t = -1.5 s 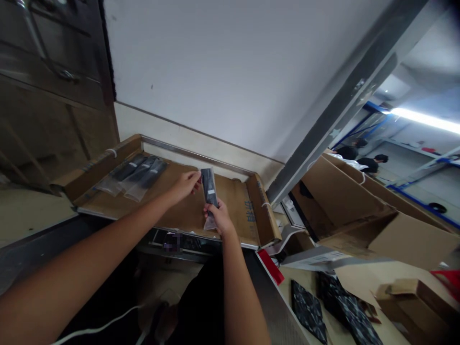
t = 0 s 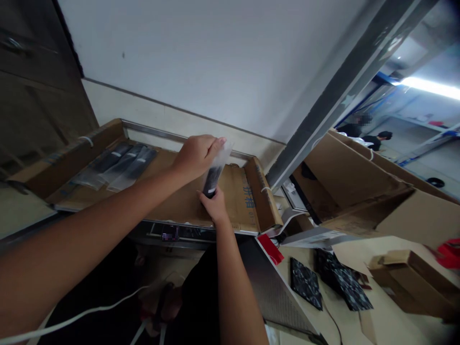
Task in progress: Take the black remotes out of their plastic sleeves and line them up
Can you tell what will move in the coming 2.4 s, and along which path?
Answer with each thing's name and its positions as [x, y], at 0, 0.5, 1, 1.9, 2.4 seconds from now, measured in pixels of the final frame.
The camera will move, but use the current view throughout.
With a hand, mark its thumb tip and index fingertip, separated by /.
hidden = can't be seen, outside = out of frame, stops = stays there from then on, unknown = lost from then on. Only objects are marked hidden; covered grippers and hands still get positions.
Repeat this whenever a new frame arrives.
black remote control: [211, 181] [208, 181] [228, 179] [243, 183] [243, 182]
translucent plastic sleeve: [216, 165] [203, 152] [187, 170] [187, 180] [187, 184]
left hand: [223, 139]/[215, 156] [201, 113]/[199, 132] [180, 145]/[181, 156] unknown
right hand: [198, 191]/[204, 190] [198, 190]/[204, 189] [213, 183]/[219, 183] [241, 183]/[243, 177] [241, 181]/[237, 179]

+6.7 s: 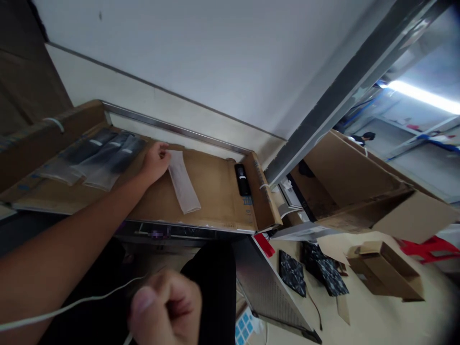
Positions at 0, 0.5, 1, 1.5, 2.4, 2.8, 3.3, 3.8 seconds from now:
black remote control: [125, 154] [125, 154] [125, 154] [125, 154] [125, 154] [125, 154] [138, 163] [125, 177]
translucent plastic sleeve: [116, 163] [116, 163] [116, 163] [116, 163] [116, 163] [116, 163] [128, 177] [105, 198]
left hand: [170, 154]/[169, 146] [168, 157]/[174, 156] [185, 167]/[186, 160] [190, 171]/[181, 153] [195, 183]/[191, 167] [172, 155]/[166, 146] [148, 172]/[127, 162] [128, 194]/[117, 187]
right hand: [141, 288]/[138, 319] [194, 195]/[200, 187] [194, 195]/[193, 190] [194, 195]/[193, 191] [206, 192]/[201, 192] [208, 192]/[203, 192] [207, 193]/[203, 194] [214, 196]/[210, 202]

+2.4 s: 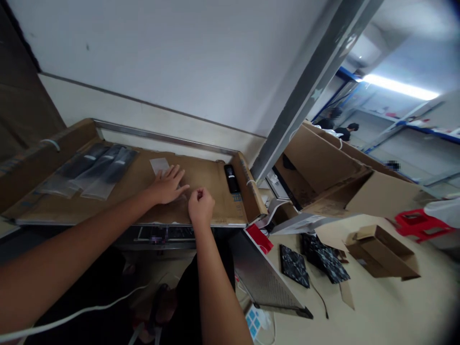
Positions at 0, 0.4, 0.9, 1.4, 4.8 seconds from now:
black remote control: [118, 165] [118, 165] [132, 173] [120, 185] [135, 276]
translucent plastic sleeve: [111, 173] [111, 173] [124, 186] [104, 206] [127, 274]
left hand: [187, 185]/[183, 172] [163, 162]/[157, 154] [143, 179]/[122, 172] [124, 201]/[114, 196] [127, 259]/[124, 255]
right hand: [197, 192]/[193, 193] [199, 192]/[195, 193] [198, 193]/[194, 194] [203, 195]/[200, 200] unknown

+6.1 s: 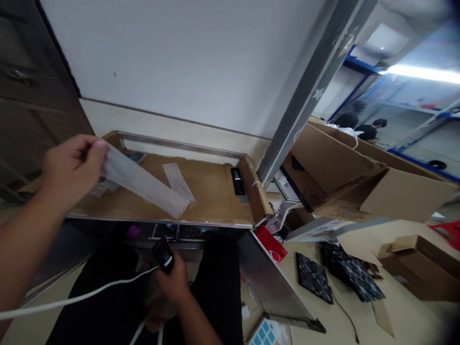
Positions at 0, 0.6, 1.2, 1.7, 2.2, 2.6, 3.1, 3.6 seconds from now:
black remote control: [165, 257] [216, 208] [227, 178] stops
translucent plastic sleeve: [142, 181] [173, 189] [174, 190] [174, 191] [175, 191] [173, 189] [170, 187] [177, 183]
left hand: [112, 147]/[115, 148] [150, 171]/[150, 175] [150, 172]/[150, 177] [150, 173]/[151, 177] [150, 172]/[150, 177] [149, 170]/[150, 173] [145, 167]/[146, 170] [149, 171]/[149, 173]
right hand: [158, 269]/[163, 252] [204, 220]/[215, 207] [227, 186]/[228, 178] [228, 186]/[227, 183] [229, 186]/[225, 183] [209, 183]/[209, 190] [197, 190]/[199, 196] [210, 182]/[208, 184]

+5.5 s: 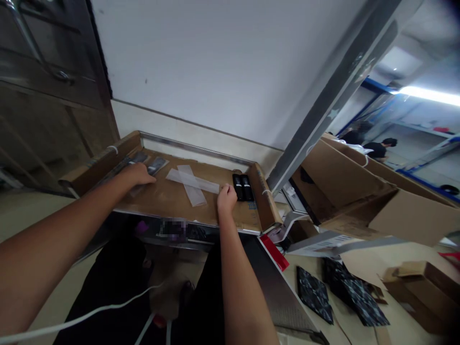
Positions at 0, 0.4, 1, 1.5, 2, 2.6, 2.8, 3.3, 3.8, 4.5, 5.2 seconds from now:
black remote control: [152, 169] [147, 180] [164, 247] [157, 254] [155, 254] [152, 259] [151, 260] [152, 258] [186, 262] [228, 182] [229, 184]
translucent plastic sleeve: [146, 176] [136, 192] [163, 245] [157, 252] [154, 251] [148, 256] [148, 255] [145, 247] [156, 179] [179, 196] [179, 197]
left hand: [157, 178]/[145, 175] [146, 195]/[136, 194] [151, 256]/[153, 243] [147, 240]/[143, 258] [142, 242]/[143, 248] [153, 233]/[139, 247] [153, 230]/[139, 243] [149, 216]/[139, 226] [137, 133]/[132, 144] [170, 168]/[162, 177] [170, 169]/[163, 178]
right hand: [228, 185]/[221, 189] [228, 188]/[220, 194] [161, 263]/[161, 253] [148, 280]/[152, 267] [146, 283]/[150, 266] [152, 281]/[155, 270] [150, 283]/[154, 270] [150, 280]/[155, 269] [181, 279]/[182, 268] [226, 187]/[233, 177] [230, 188]/[228, 184]

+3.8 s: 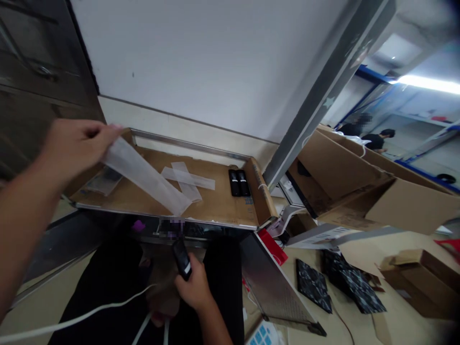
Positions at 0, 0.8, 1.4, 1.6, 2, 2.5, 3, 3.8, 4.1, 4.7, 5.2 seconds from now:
black remote control: [182, 260] [224, 177] stops
translucent plastic sleeve: [146, 176] [173, 194] [174, 195] [174, 195] [174, 194] [175, 195] [175, 194] [175, 195] [175, 194] [171, 190] [178, 181]
left hand: [122, 128]/[119, 141] [162, 165]/[155, 175] [163, 166]/[157, 175] [163, 166]/[157, 175] [163, 165]/[157, 174] [162, 165]/[157, 175] [162, 166]/[157, 175] [163, 165]/[157, 174] [162, 165]/[157, 174] [158, 161]/[155, 172] [154, 159]/[151, 170]
right hand: [178, 277]/[178, 265] [222, 182]/[229, 172] [226, 183]/[224, 180] [225, 181]/[224, 179] [226, 190]/[227, 191] [222, 202]/[226, 195] [222, 202]/[227, 195] [215, 178]/[217, 171] [220, 174]/[219, 170] [176, 189]/[182, 191] [203, 184]/[200, 192]

